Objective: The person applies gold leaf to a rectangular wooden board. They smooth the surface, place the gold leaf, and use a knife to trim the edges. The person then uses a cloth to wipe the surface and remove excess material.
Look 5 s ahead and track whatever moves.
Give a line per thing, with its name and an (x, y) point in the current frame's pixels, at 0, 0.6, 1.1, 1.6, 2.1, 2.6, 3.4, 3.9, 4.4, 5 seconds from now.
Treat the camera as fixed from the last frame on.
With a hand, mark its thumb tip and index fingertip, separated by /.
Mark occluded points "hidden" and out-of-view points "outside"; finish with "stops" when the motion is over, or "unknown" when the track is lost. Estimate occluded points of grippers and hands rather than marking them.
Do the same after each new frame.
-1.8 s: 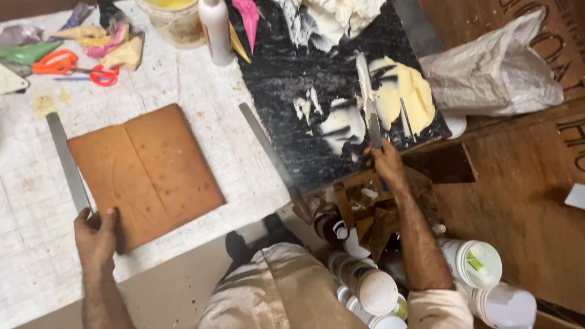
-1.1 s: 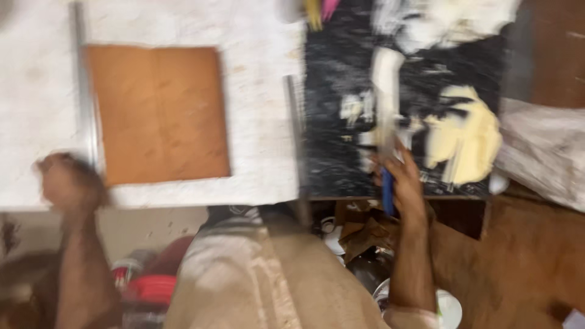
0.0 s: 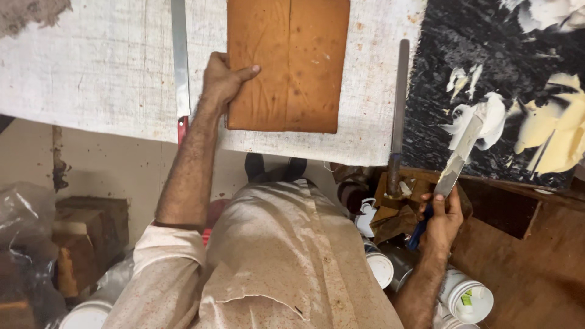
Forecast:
brown sponge cake half: (259, 60) (233, 74) (232, 69) (232, 69) (227, 64) (232, 68) (229, 81) (233, 99) (231, 72) (242, 84)
brown sponge cake half: (316, 62) (316, 62) (320, 63) (325, 67) (336, 72) (336, 72) (336, 72) (336, 72) (336, 72) (340, 63)
blue-handled palette knife: (450, 174) (445, 138) (445, 138) (465, 146) (435, 171) (278, 93) (265, 122) (264, 148) (267, 126) (436, 139)
left hand: (253, 68)/(229, 60) (278, 71)/(255, 31) (312, 74)/(290, 30) (312, 95)/(290, 56) (282, 81)/(273, 44) (259, 37)/(256, 5) (256, 71)/(253, 50) (252, 100)/(250, 79) (256, 99)/(253, 73) (337, 79)/(305, 32)
right hand: (438, 195)/(450, 180) (361, 104)/(383, 77) (358, 88)/(371, 69) (450, 181)/(469, 160) (431, 192)/(434, 176) (282, 124)/(282, 111) (266, 157)/(267, 139) (262, 189)/(267, 168) (264, 139)/(263, 124) (421, 169)/(430, 157)

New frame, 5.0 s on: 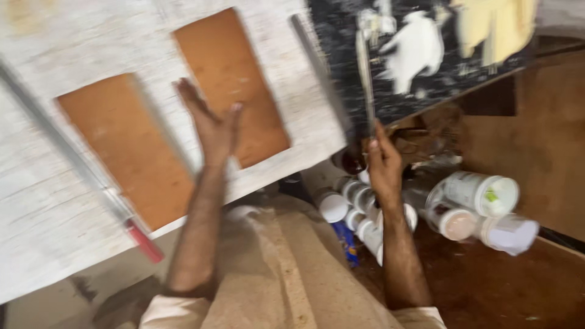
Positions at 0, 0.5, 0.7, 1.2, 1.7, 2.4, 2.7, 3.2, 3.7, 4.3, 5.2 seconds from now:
brown sponge cake half: (128, 151) (128, 151) (128, 151) (128, 151) (128, 151) (128, 151) (128, 151) (128, 151) (142, 151) (149, 139) (155, 141)
brown sponge cake half: (232, 87) (250, 95) (254, 87) (249, 74) (249, 69) (252, 74) (251, 66) (248, 81) (255, 83) (212, 102) (210, 103)
blue-handled palette knife: (369, 105) (392, 101) (387, 84) (232, 48) (263, 99) (189, 43) (264, 99) (375, 82) (385, 74) stops
left hand: (239, 105)/(176, 82) (271, 105)/(220, 82) (317, 144)/(274, 98) (298, 132)/(278, 98) (311, 140)/(290, 111) (307, 139)/(281, 108) (306, 128)/(289, 104) (300, 140)/(276, 113) (148, 167)/(85, 153) (212, 187)/(156, 146) (125, 78)/(106, 54)
right hand: (371, 141)/(373, 123) (403, 129)/(402, 114) (405, 120)/(395, 108) (241, 68)/(239, 49) (281, 109)/(270, 98) (174, 64)/(177, 50) (256, 110)/(257, 95) (373, 127)/(361, 102) (283, 87)/(288, 44) (235, 166)/(223, 112) (171, 87)/(153, 50)

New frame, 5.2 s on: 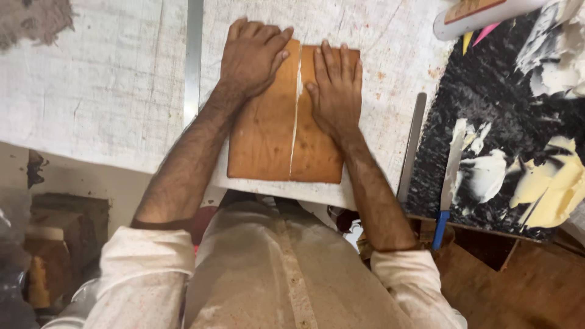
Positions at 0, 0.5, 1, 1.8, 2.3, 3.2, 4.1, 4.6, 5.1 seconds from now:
brown sponge cake half: (263, 110) (262, 109) (260, 96) (261, 102) (256, 104) (259, 106) (248, 102) stops
brown sponge cake half: (324, 113) (322, 112) (321, 99) (323, 109) (317, 109) (317, 110) (319, 92) stops
left hand: (287, 52)/(289, 26) (279, 61)/(263, 17) (284, 71)/(278, 33) (307, 107)/(293, 68) (250, 127)/(215, 87) (291, 79)/(283, 43) (283, 141)/(244, 101) (136, 263)/(116, 248) (185, 263)/(182, 258)
right hand: (308, 81)/(320, 48) (336, 92)/(362, 64) (297, 99)/(310, 61) (443, 213)/(446, 183) (312, 157)/(340, 126) (283, 103)/(303, 62) (329, 167)/(343, 132) (102, 229)/(106, 229) (129, 118)/(126, 97)

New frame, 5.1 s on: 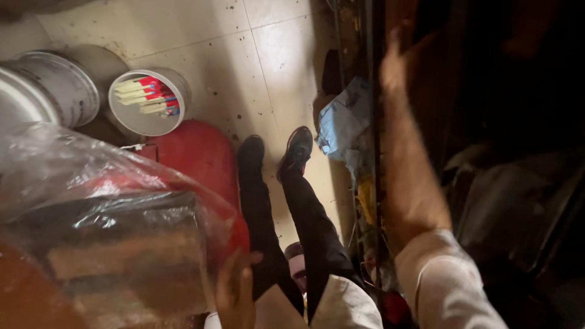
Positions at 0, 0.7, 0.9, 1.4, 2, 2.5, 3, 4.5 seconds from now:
square gold cake board: hidden (368, 13) (339, 51) outside outside outside outside outside
left hand: (248, 272)/(241, 253) (246, 264)/(236, 244) (294, 222)/(260, 182) outside outside outside outside outside
right hand: (386, 50)/(424, 38) (369, 76)/(384, 44) (356, 167)/(365, 138) outside outside outside outside outside

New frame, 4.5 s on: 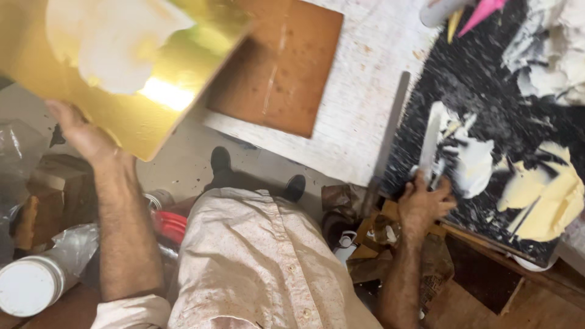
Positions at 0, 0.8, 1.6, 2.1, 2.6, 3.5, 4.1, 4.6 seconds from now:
brown sponge cake half: (247, 64) (235, 30) (237, 20) outside outside (66, 3) (190, 35) (185, 21)
brown sponge cake half: (302, 69) (307, 67) (302, 63) (253, 51) (138, 16) (161, 45) (256, 61) (248, 51)
long red-handled knife: (190, 57) (190, 57) (190, 57) (190, 57) (190, 57) (223, 58) (311, 74) (292, 28)
square gold cake board: (123, 50) (126, 19) (126, 19) (126, 19) (126, 19) (48, 6) (172, 13) (179, 4)
left hand: (53, 106)/(72, 75) (235, 73)/(218, 54) (238, 41)/(227, 26) (172, 25)/outside outside outside/(66, 1) (159, 17)/(161, 4) (159, 33)/(151, 2)
right hand: (412, 183)/(421, 167) (318, 82)/(322, 83) (312, 66)/(326, 56) (250, 64)/(276, 52) (132, 18)/(166, 8) (201, 126)/(219, 107) (292, 133)/(306, 122) (242, 64)/(282, 53)

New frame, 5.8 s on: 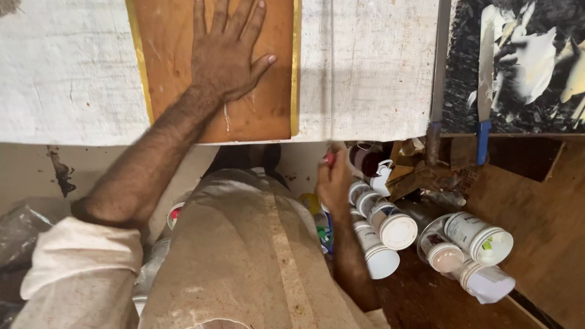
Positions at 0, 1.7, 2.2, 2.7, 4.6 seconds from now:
long red-handled knife: (329, 78) (289, 122) (288, 121) (289, 118) (352, 80)
right hand: (324, 162)/(329, 146) (279, 176)/(287, 175) (278, 165)/(287, 163) (279, 166)/(288, 161) (268, 160)/(268, 140)

